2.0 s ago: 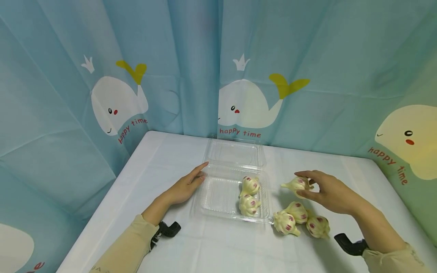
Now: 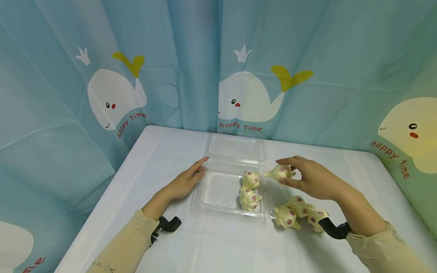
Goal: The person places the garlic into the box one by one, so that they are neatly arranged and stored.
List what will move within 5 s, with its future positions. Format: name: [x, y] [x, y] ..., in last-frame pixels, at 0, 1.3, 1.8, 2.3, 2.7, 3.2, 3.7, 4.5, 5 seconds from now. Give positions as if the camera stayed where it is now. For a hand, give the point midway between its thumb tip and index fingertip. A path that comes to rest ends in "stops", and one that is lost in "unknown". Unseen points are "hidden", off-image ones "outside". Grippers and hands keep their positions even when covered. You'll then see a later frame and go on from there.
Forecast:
white garlic bulb with purple marks: [281, 173] [267, 171] [260, 170] [255, 171] [251, 171] [246, 174] [241, 175] [237, 178] [234, 181]
right hand: [286, 172] [273, 171] [265, 171] [260, 171] [256, 172] [252, 174] [246, 175] [241, 178] [239, 181]

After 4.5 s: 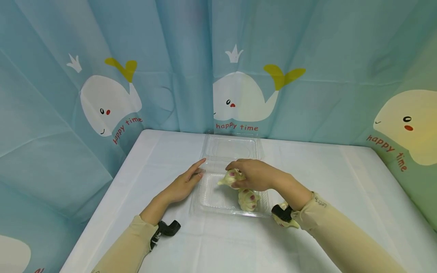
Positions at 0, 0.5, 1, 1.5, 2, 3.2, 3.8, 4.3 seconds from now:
right hand: [238, 179] [236, 181] [236, 182] [237, 182] [237, 182] [241, 179] [252, 174] [261, 173]

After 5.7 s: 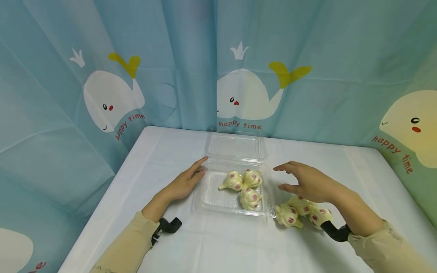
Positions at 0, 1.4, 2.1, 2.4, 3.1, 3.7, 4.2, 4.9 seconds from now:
white garlic bulb with purple marks: [300, 204] [300, 204] [300, 204] [298, 203] [296, 201] [296, 194] [295, 190] [291, 185]
right hand: [285, 179] [297, 190] [301, 199] [302, 200] [301, 197] [302, 190] [301, 185] [297, 182]

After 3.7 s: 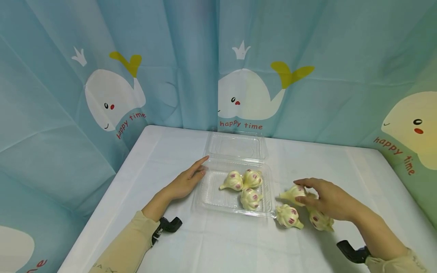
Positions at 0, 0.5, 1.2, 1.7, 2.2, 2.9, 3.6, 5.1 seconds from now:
white garlic bulb with purple marks: [297, 195] [296, 190] [292, 185] [286, 182] [277, 180] [267, 179] [257, 179] [237, 184]
right hand: [302, 190] [302, 186] [298, 182] [292, 178] [282, 177] [273, 176] [264, 177] [244, 184]

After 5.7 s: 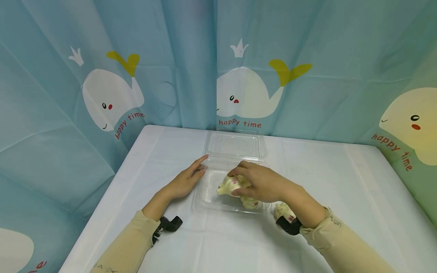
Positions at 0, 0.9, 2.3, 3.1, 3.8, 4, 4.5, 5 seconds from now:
white garlic bulb with purple marks: [234, 186] [231, 192] [231, 195] stops
right hand: [239, 186] [237, 191] [236, 196] [236, 195] [242, 190] [246, 188] [256, 186] [267, 186]

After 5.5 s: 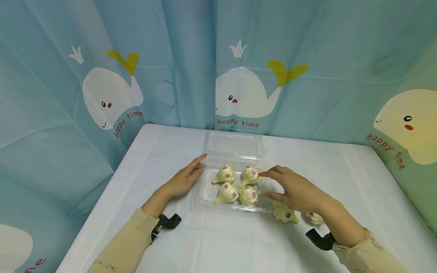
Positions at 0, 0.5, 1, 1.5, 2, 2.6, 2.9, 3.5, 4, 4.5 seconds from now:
white garlic bulb with purple marks: [284, 212] [284, 212] [284, 212] [284, 212] [282, 208] [282, 208] [283, 207] [285, 200] [282, 194] [278, 188]
right hand: [270, 185] [277, 189] [285, 193] [288, 201] [287, 205] [288, 208] [290, 204] [291, 197] [288, 190] [285, 185]

